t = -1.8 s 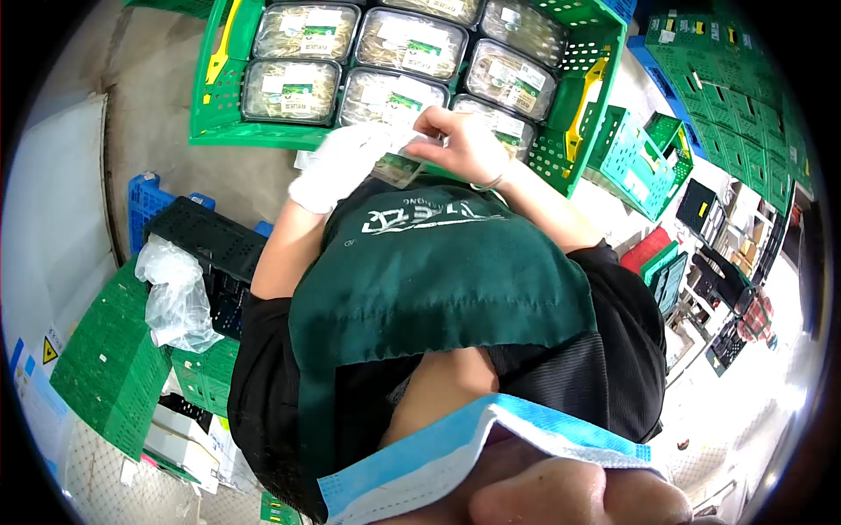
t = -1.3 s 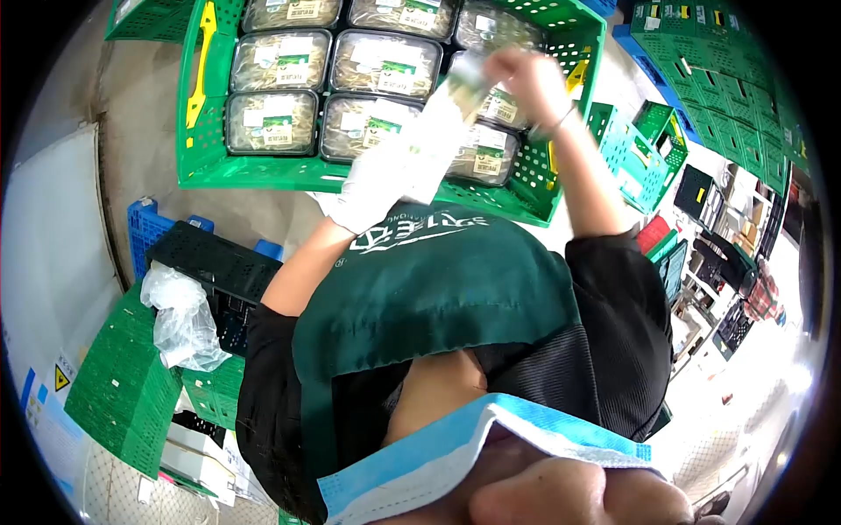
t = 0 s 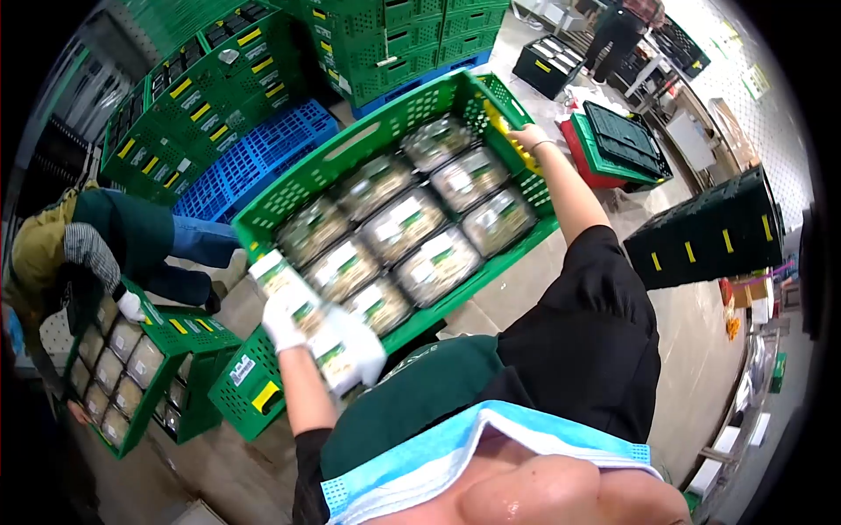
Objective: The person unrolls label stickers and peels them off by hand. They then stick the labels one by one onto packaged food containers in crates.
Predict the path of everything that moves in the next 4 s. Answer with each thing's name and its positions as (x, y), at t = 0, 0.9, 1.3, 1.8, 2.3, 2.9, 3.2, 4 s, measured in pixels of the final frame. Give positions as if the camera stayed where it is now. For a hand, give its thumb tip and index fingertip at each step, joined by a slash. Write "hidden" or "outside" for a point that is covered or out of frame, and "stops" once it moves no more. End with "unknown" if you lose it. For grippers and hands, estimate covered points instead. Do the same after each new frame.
strip of label stickers: (305, 315) (287, 519) outside (246, 520) (231, 501) (211, 479) (211, 481) (211, 456)
green crate of food containers: (401, 223) (253, 326) stops
green and white label: hidden (295, 488) (295, 514) (235, 464) (229, 459) stops
green and white label: hidden hidden hidden (251, 522) (195, 435) (187, 434) stops
green and white label: hidden hidden hidden hidden (223, 493) (189, 458) (161, 402) hidden
green and white label: hidden hidden hidden hidden hidden hidden (192, 484) (185, 362)
left hand: (280, 297)/(283, 290) outside/(295, 518) outside (244, 522)/(237, 514) (229, 504)/(228, 499) (215, 486)/(213, 482) (211, 487)/(210, 480) (212, 464)/(213, 458)
right hand: (505, 141)/(516, 144) (287, 518)/(278, 509) outside/(254, 520) (221, 481)/(211, 472) (189, 429)/(181, 419) (182, 453)/(182, 446) (161, 402)/(152, 390) (187, 351)/(176, 335)

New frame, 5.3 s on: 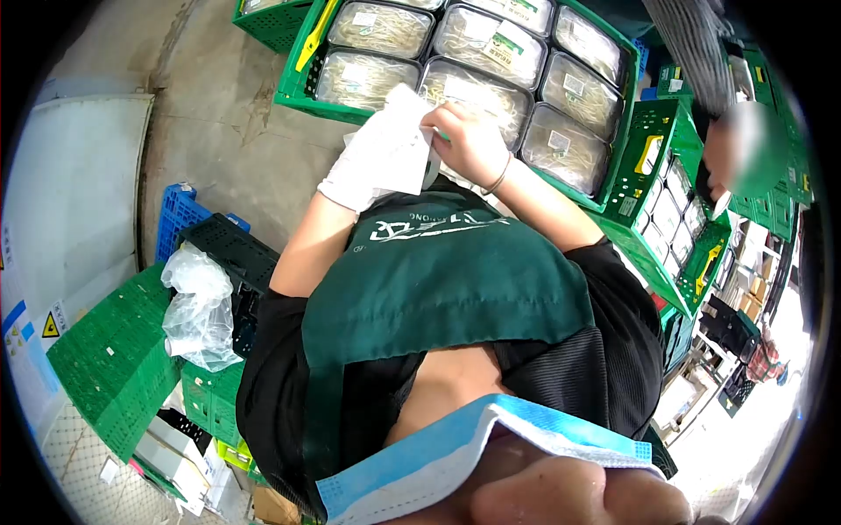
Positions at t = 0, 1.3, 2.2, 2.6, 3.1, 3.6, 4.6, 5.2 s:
strip of label stickers: (407, 138) (467, 198) (591, 193) (553, 175) (574, 169) (586, 154) (297, 170) (328, 105)
green and white label: hidden (478, 205) (641, 168) (641, 168) (641, 168) (641, 168) hidden hidden
green and white label: hidden hidden (621, 198) (614, 113) (639, 119) hidden hidden hidden
green and white label: hidden hidden hidden (565, 163) (590, 156) (608, 108) hidden hidden
green and white label: hidden hidden hidden hidden hidden hidden (314, 151) (359, 104)
left hand: (413, 123)/(421, 116) (455, 185)/(460, 182) (592, 188)/(585, 177) (543, 177)/(543, 168) (557, 160)/(552, 151) (581, 151)/(578, 142) (286, 190)/(289, 183) (327, 107)/(326, 98)
right hand: (432, 141)/(427, 125) (487, 192)/(491, 163) (615, 169)/(617, 160) (602, 108)/(613, 83) (615, 165)/(603, 134) (625, 102)/(624, 95) (387, 67)/(398, 55) (341, 87)/(343, 83)

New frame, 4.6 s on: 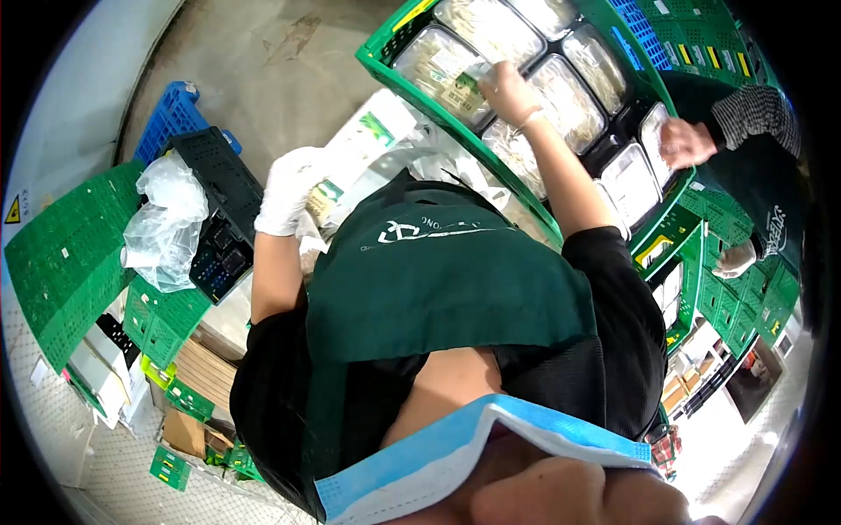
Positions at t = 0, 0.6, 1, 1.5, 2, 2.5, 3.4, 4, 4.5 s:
strip of label stickers: (355, 151) (430, 107) (432, 87) (496, 65) (529, 112) (561, 148) (528, 190) (524, 237) (513, 225)
green and white label: (372, 129) (447, 110) (500, 40) (503, 40) (505, 41) (505, 41) (505, 41) hidden hidden
green and white label: hidden hidden (444, 74) (537, 22) (556, 10) (556, 10) hidden hidden hidden
green and white label: hidden hidden hidden hidden (543, 100) (609, 77) (623, 93) hidden hidden
green and white label: hidden hidden hidden hidden hidden (563, 137) (578, 118) stops
green and white label: hidden hidden hidden hidden hidden hidden (521, 169) (516, 213) (546, 162)
left hand: (336, 170)/(340, 160) (428, 108)/(427, 94) (421, 89)/(424, 81) (477, 76)/(470, 71) (512, 109)/(510, 94) (549, 148)/(549, 147) (514, 199)/(510, 195) (527, 226)/(519, 225) (490, 226)/(493, 215)
right hand: (485, 79)/(499, 71) (457, 99)/(459, 95) (505, 36)/(525, 24) (551, 11)/(559, 11) (568, 101)/(564, 79) (621, 79)/(632, 73) (590, 117)/(600, 107) (571, 212)/(571, 206) (577, 190)/(585, 169)

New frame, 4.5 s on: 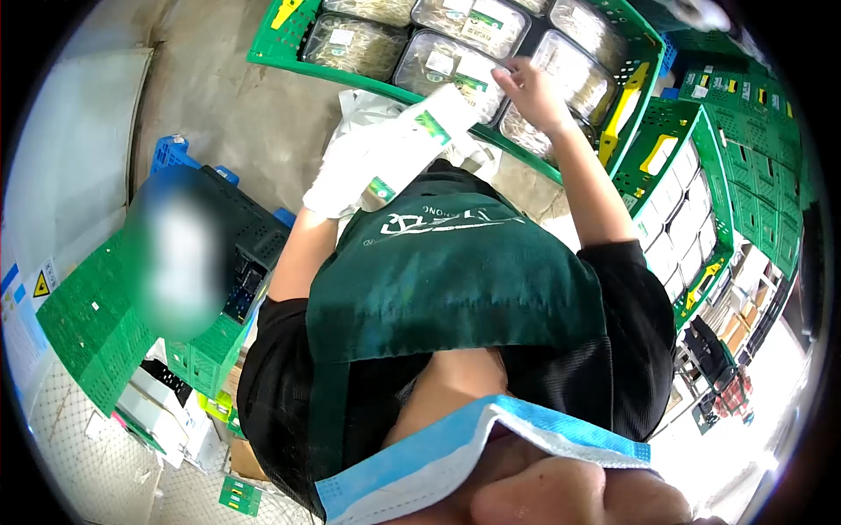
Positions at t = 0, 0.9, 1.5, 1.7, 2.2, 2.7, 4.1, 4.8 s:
strip of label stickers: (417, 142) (486, 94) (544, 133) (511, 120) (552, 125) (450, 97) (285, 55) (282, 63)
green and white label: (431, 127) (564, 141) (566, 140) (566, 140) (566, 140) (566, 140) hidden hidden
green and white label: hidden (509, 78) (599, 93) (584, 84) (589, 85) (589, 85) hidden hidden
green and white label: hidden hidden (557, 124) (524, 111) (556, 126) (604, 41) hidden hidden
green and white label: hidden hidden hidden hidden hidden (439, 102) (365, 49) (365, 49)
green and white label: hidden hidden hidden hidden hidden hidden (331, 66) (385, 1)
left hand: (383, 149)/(392, 140) (489, 93)/(487, 83) (534, 134)/(524, 131) (494, 122)/(493, 115) (556, 110)/(543, 110) (423, 111)/(428, 99) (276, 57)/(281, 47) (270, 67)/(277, 58)
right hand: (495, 85)/(500, 63) (580, 123)/(591, 100) (616, 89)/(618, 82) (601, 78)/(602, 63) (586, 106)/(586, 95) (602, 64)/(611, 47) (293, 52)/(295, 42) (324, 17)/(322, 7)

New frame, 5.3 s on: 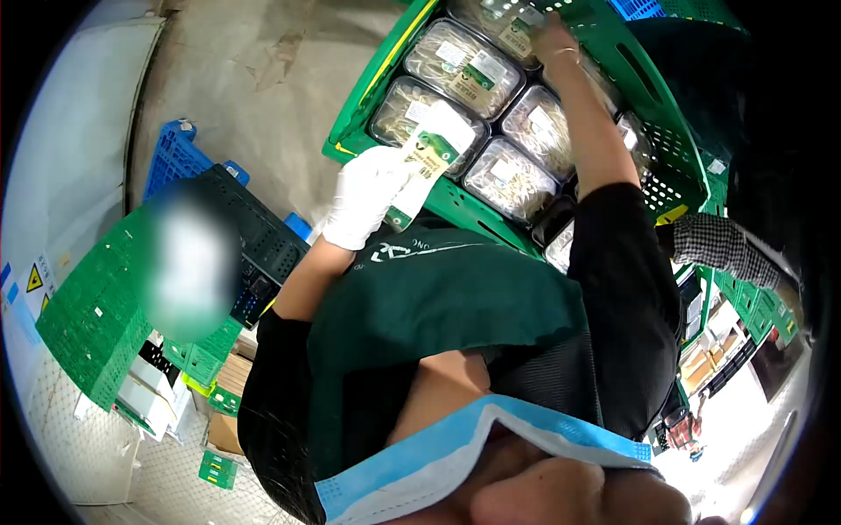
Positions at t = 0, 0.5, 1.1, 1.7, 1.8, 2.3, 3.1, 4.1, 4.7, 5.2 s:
strip of label stickers: (423, 164) (502, 205) (538, 238) (511, 251) (506, 261) (502, 285) (538, 294) (531, 215) (545, 278) (460, 165)
green and white label: (520, 30) (570, 61) hidden hidden hidden hidden hidden hidden hidden hidden
green and white label: (435, 148) (474, 199) (591, 92) (591, 92) (591, 92) (591, 92) hidden hidden hidden hidden
green and white label: hidden hidden (500, 203) (544, 130) stops
green and white label: hidden hidden hidden (478, 199) (475, 204) (480, 234) (512, 182) stops
green and white label: hidden hidden hidden hidden hidden hidden hidden (593, 213) (606, 193) (606, 193)
green and white label: hidden hidden hidden hidden hidden hidden hidden hidden (561, 295) (578, 245)
left hand: (412, 175)/(413, 163) (502, 194)/(503, 179) (525, 242)/(523, 226) (497, 256)/(499, 247) (492, 262)/(495, 251) (490, 274)/(494, 265) (542, 289)/(544, 273) (550, 217)/(542, 198) (537, 282)/(543, 262) (441, 177)/(435, 167)
right hand: (532, 37)/(541, 24) (529, 197)/(527, 183) (597, 149)/(597, 125) (573, 147)/(583, 133) (565, 147)/(580, 128) (536, 271)/(543, 260) (556, 297)/(560, 281) (638, 262)/(646, 257) (581, 271)/(590, 248) (592, 237)/(598, 227)

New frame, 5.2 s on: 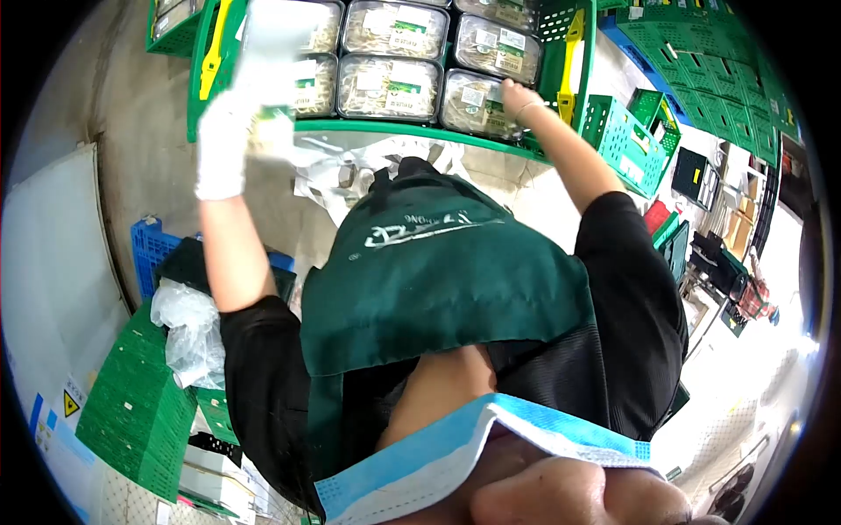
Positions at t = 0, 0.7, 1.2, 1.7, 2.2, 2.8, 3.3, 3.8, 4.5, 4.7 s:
strip of label stickers: (269, 79) (248, 31) (597, 113) (608, 163) (302, 234) (207, 224) (209, 176) (204, 128) (217, 94) (229, 100)
green crate of food containers: (394, 52) (464, 45) (635, 146) (607, 76) stops
green and white label: (497, 109) (549, 141) (549, 141) hidden hidden hidden hidden hidden hidden hidden
green and white label: hidden hidden hidden hidden (324, 206) (243, 95) stops
green and white label: hidden hidden hidden hidden hidden (230, 221) (242, 161) (246, 27) stops
green and white label: hidden hidden hidden hidden hidden hidden hidden (264, 121) outside outside
green and white label: hidden hidden hidden hidden hidden hidden hidden hidden (221, 70) (236, 77)
left hand: (254, 95)/(254, 94) outside (602, 89)/(601, 89) (608, 169)/(603, 163) (296, 220)/(295, 223) (199, 228)/(198, 221) (204, 167)/(204, 156) (192, 139)/(196, 124) (205, 127)/(202, 116) (227, 95)/(228, 83)
right hand: (511, 97)/(512, 86) (606, 109)/(605, 115) (677, 202)/(679, 208) (607, 172)/(616, 158) (308, 221)/(306, 205) (225, 95)/(222, 72) (204, 131)/(201, 120) (211, 85)/(216, 57) (227, 1)/outside (254, 63)/(251, 47)

